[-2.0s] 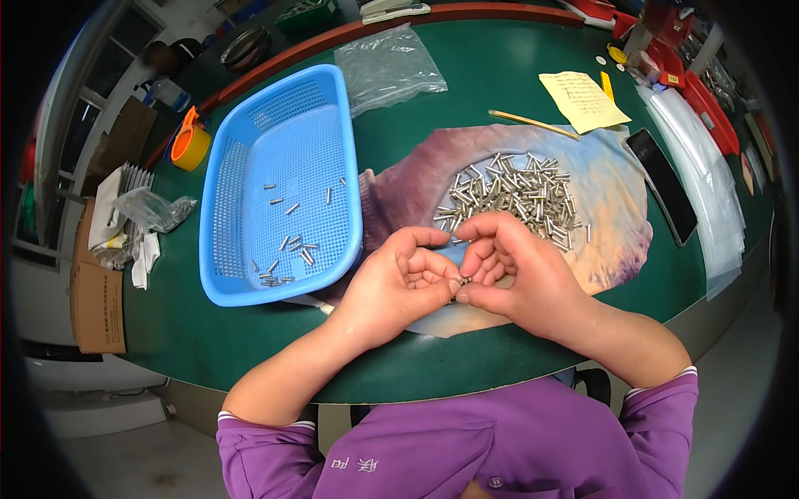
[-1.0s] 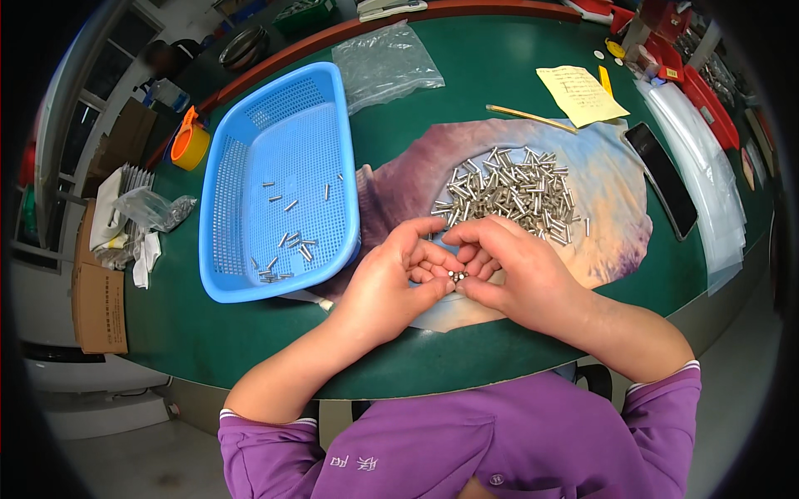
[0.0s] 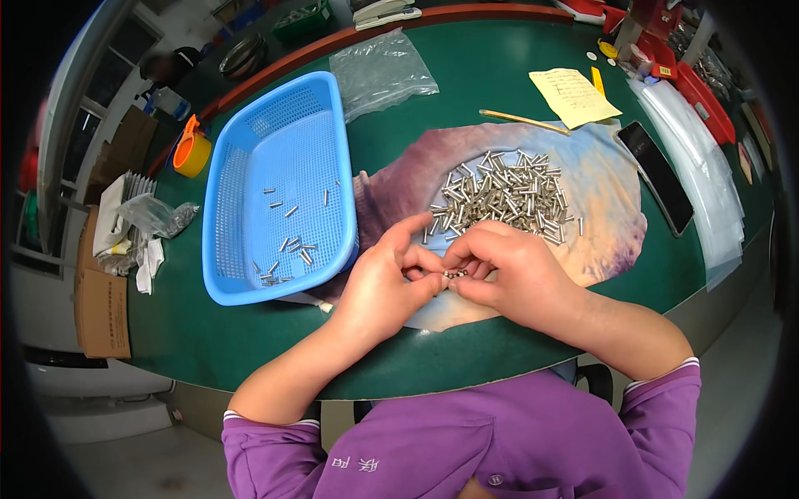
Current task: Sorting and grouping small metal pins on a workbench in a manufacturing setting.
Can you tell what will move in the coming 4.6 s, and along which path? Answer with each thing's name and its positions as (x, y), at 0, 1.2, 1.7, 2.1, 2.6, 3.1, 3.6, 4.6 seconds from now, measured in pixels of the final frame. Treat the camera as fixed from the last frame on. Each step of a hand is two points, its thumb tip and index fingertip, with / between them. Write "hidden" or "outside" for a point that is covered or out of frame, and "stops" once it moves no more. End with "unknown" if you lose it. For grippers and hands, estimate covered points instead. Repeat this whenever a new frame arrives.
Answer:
small bunch of metal pins: (453, 274) hidden (496, 212) (513, 195) (322, 151) (275, 187) stops
left hand: (440, 280)/(423, 219) (449, 284)/(419, 206) (431, 257)/(416, 197) (430, 254)/(423, 202) (441, 257)/(444, 216) (430, 276)/(421, 268) (420, 272)/(412, 267) (459, 287)/(472, 276)
right hand: (456, 285)/(452, 264) (460, 291)/(447, 277) (499, 189)/(489, 195) (519, 166)/(502, 183) (305, 134)/(309, 135) (512, 196)/(509, 183) (533, 263)/(531, 251) (516, 285)/(503, 277)

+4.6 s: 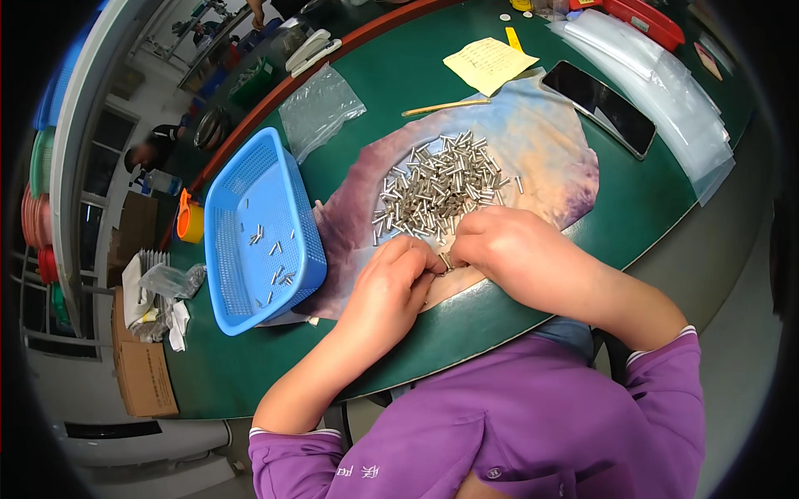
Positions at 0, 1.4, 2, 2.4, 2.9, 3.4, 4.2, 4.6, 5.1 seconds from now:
small bunch of metal pins: hidden (459, 262) (455, 259) (455, 269) (454, 267) (456, 272) (485, 264) (479, 267) (467, 266)
left hand: (428, 278)/(435, 265) (427, 282)/(434, 271) (446, 282)/(442, 258) (449, 281)/(446, 260) (449, 283)/(445, 258) (433, 305)/(434, 275) (469, 309)/(471, 271) (444, 295)/(439, 261) (457, 285)/(454, 247)
right hand: (475, 261)/(462, 257) (501, 248)/(492, 240) (481, 262)/(476, 251) (473, 279)/(469, 265) (475, 274)/(453, 247) (495, 291)/(486, 274) (517, 266)/(512, 250) (508, 274)/(503, 259) (480, 275)/(477, 249)

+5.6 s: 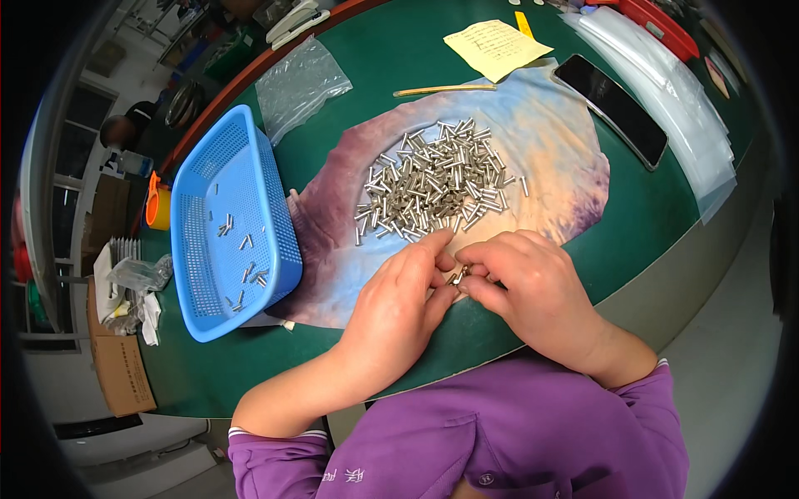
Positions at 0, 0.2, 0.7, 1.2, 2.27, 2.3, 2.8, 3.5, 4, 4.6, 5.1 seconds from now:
small bunch of metal pins: (458, 276) (459, 275) (459, 273) (459, 272) (448, 264) (448, 263) (444, 250) (419, 230) (285, 218) hidden hidden
left hand: (447, 292)/(451, 233) (448, 292)/(447, 231) (449, 290)/(446, 232) (449, 291)/(446, 229) (443, 265)/(447, 231) (444, 264)/(451, 235) (424, 238)/(434, 221) (395, 221)/(414, 216) (264, 219)/(261, 204) (392, 289)/(401, 263) (406, 280)/(410, 258)
right hand: (475, 287)/(471, 259) (474, 284)/(481, 268) (469, 284)/(473, 266) (470, 280)/(471, 260) (458, 263)/(459, 244) (459, 261)/(457, 241) (457, 246)/(450, 219) (459, 270)/(425, 242) (484, 239)/(472, 212) (467, 275)/(461, 266) (462, 272)/(445, 261)

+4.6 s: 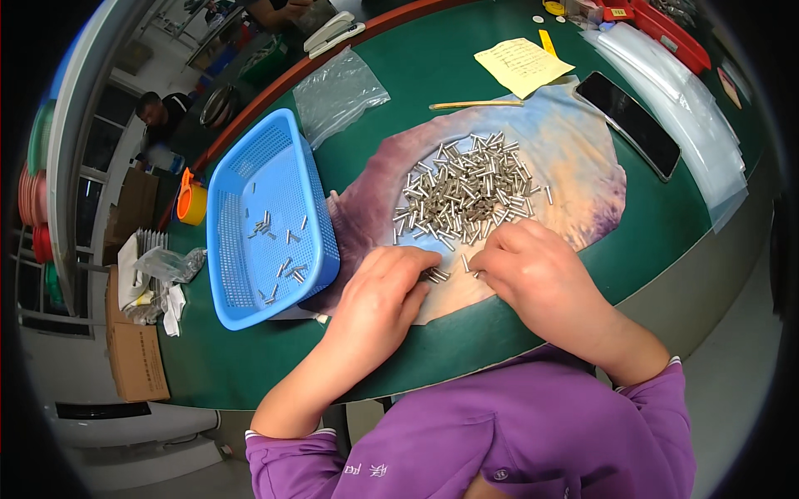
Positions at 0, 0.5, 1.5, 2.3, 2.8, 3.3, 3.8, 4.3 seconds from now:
small bunch of metal pins: (438, 274) (449, 273) (461, 274) (483, 274) (480, 274) (470, 276) stops
left hand: (423, 288)/(433, 263) (436, 280)/(442, 259) (448, 292)/(434, 280) (469, 308)/(466, 289) (453, 303)/(447, 275) (461, 293)/(452, 237) (461, 294)/(453, 229) (464, 298)/(448, 217)
right hand: (494, 276)/(489, 268) (490, 273)/(474, 263) (483, 279)/(454, 252) (529, 267)/(518, 261) (522, 270)/(510, 265) (489, 283)/(483, 260) (488, 287)/(485, 272) (487, 288)/(480, 261)

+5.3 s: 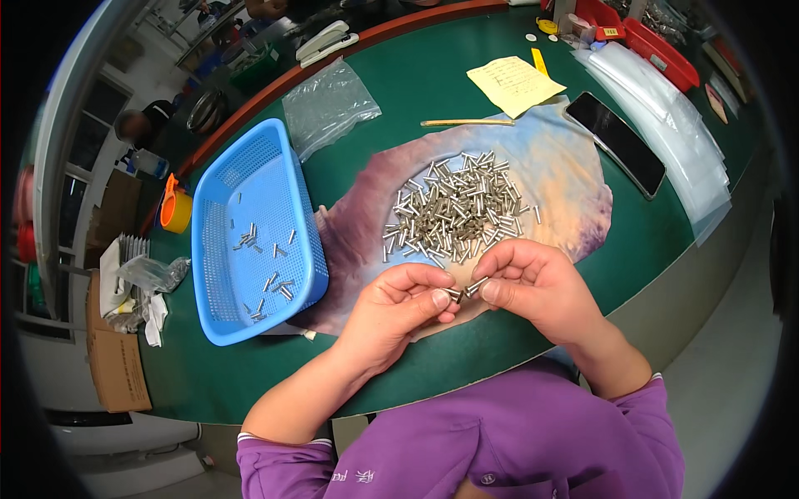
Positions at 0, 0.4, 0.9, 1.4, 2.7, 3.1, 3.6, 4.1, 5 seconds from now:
small bunch of metal pins: (464, 291) (460, 294) (362, 271) (276, 249) stops
small bunch of metal pins: hidden hidden hidden hidden (455, 279) (458, 281) (453, 291) (457, 288) (449, 295)
left hand: (438, 296)/(447, 276) (430, 286)/(445, 281) (295, 250)/(311, 239) (427, 309)/(423, 248) (440, 295)/(443, 225) (433, 299)/(450, 239) (431, 290)/(452, 243) (418, 283)/(426, 235) (417, 310)/(416, 253)
right hand: (482, 285)/(472, 272) (471, 287)/(460, 283) (499, 270)/(498, 248) (506, 259)/(491, 241) (489, 278)/(495, 267) (487, 285)/(484, 267) (474, 297)/(462, 279) (472, 298)/(461, 274) (466, 306)/(439, 275)

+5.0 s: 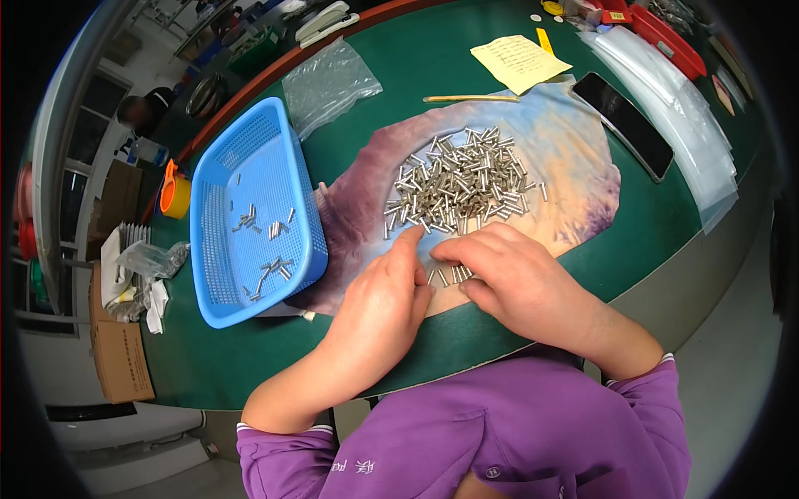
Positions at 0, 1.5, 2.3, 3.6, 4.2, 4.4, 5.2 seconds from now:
left hand: (420, 291)/(419, 232) (419, 292)/(417, 214) (426, 291)/(428, 219) (449, 291)/(444, 223) (454, 287)/(433, 205) (449, 289)/(431, 203) (455, 283)/(432, 200)
right hand: (471, 287)/(443, 254) (505, 272)/(468, 245) (496, 279)/(470, 242) (479, 287)/(479, 269) (475, 285)/(475, 269) (473, 285)/(473, 267) (471, 291)/(470, 271)

